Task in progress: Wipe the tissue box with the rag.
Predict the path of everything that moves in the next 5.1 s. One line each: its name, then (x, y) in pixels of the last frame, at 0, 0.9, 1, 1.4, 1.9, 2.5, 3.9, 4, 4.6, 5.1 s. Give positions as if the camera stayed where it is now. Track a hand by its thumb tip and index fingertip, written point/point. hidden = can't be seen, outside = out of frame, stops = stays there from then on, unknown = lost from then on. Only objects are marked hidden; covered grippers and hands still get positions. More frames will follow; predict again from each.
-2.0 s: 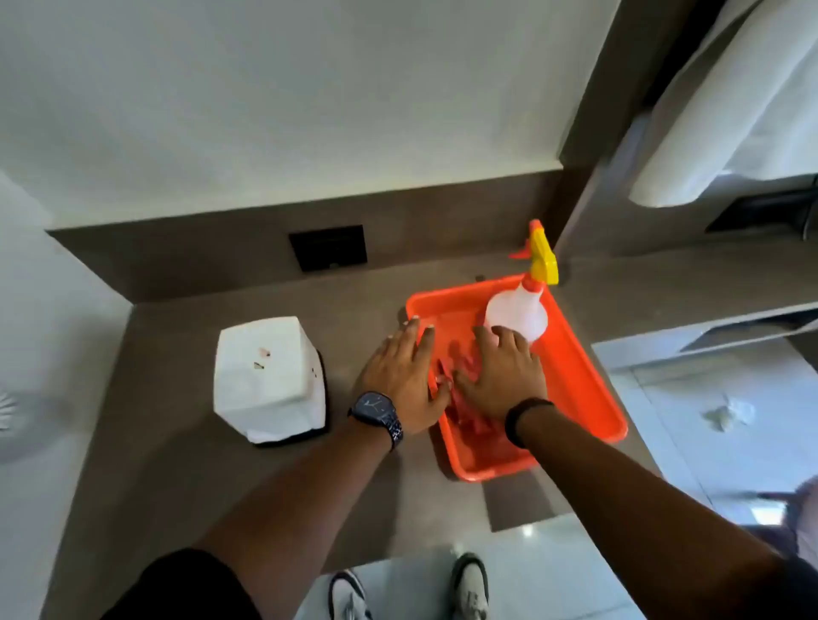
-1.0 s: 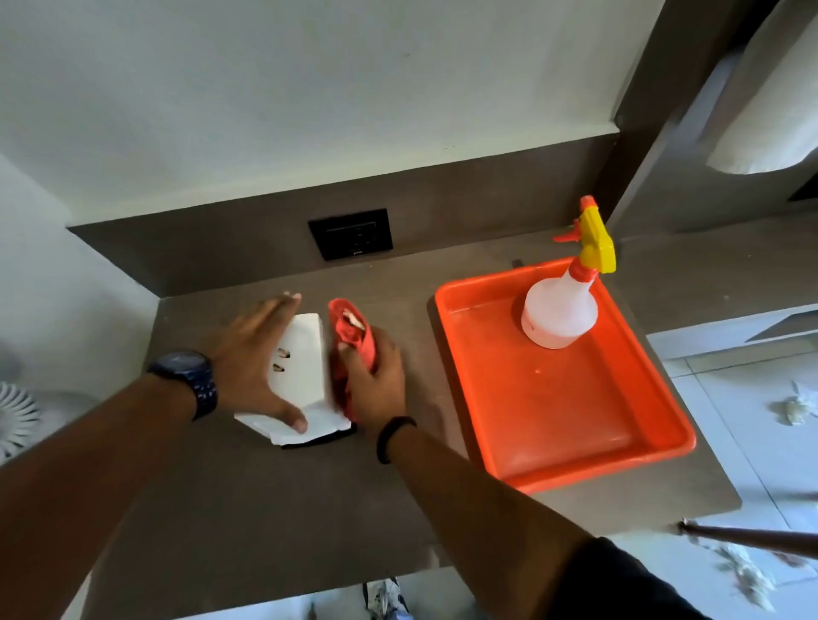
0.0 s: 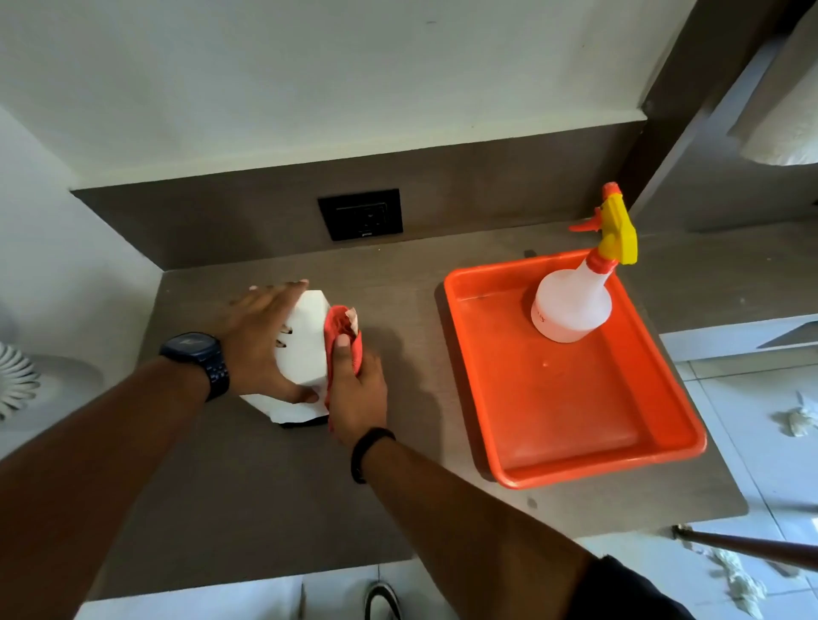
red rag: (343, 340) (301, 320) (317, 320) (311, 333) (331, 342) (338, 375) (262, 326) (269, 315) (262, 317) (260, 327)
left hand: (317, 399)/(304, 283) (319, 399)/(321, 304) (317, 402)/(315, 288) (316, 396)/(305, 279) (317, 395)/(301, 277) (320, 398)/(302, 277) (288, 395)/(280, 308) (290, 393)/(277, 298) (295, 388)/(271, 298) (295, 387)/(262, 297)
right hand: (338, 336)/(334, 337) (305, 311)/(315, 281) (320, 318)/(329, 300) (317, 326)/(323, 298) (333, 332)/(325, 324) (345, 328)/(335, 339) (266, 333)/(275, 299) (272, 320)/(286, 290) (268, 323)/(275, 298) (267, 332)/(269, 308)

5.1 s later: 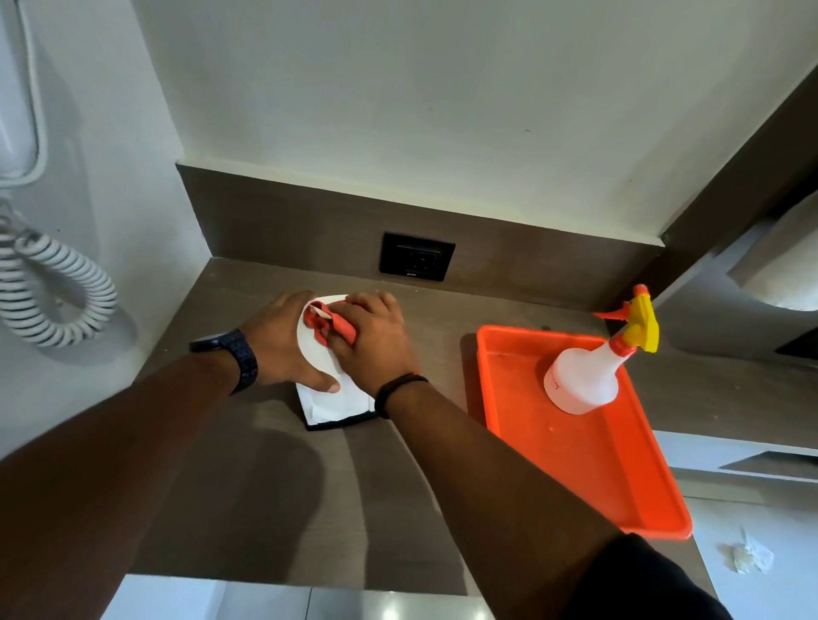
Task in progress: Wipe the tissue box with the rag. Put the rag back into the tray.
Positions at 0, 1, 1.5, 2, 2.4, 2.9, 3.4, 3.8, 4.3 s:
red rag: (330, 323) (461, 343) (436, 341) (396, 331) (375, 330) (382, 339) (376, 308) (379, 352) (379, 329)
white tissue box: (335, 368) (355, 364) (354, 355) (345, 355) (341, 353) (341, 354) (341, 357) (340, 355) (335, 354)
left hand: (340, 387)/(325, 300) (385, 374)/(363, 317) (363, 403)/(379, 288) (356, 393)/(380, 302) (358, 393)/(379, 304) (357, 395)/(375, 305) (364, 394)/(378, 322) (364, 395)/(376, 311) (367, 389)/(360, 310)
right hand: (330, 330)/(333, 311) (463, 326)/(456, 326) (432, 326)/(431, 330) (400, 330)/(400, 321) (378, 332)/(393, 313) (392, 324)/(394, 320) (386, 301)/(396, 293) (391, 332)/(381, 331) (389, 306)/(373, 322)

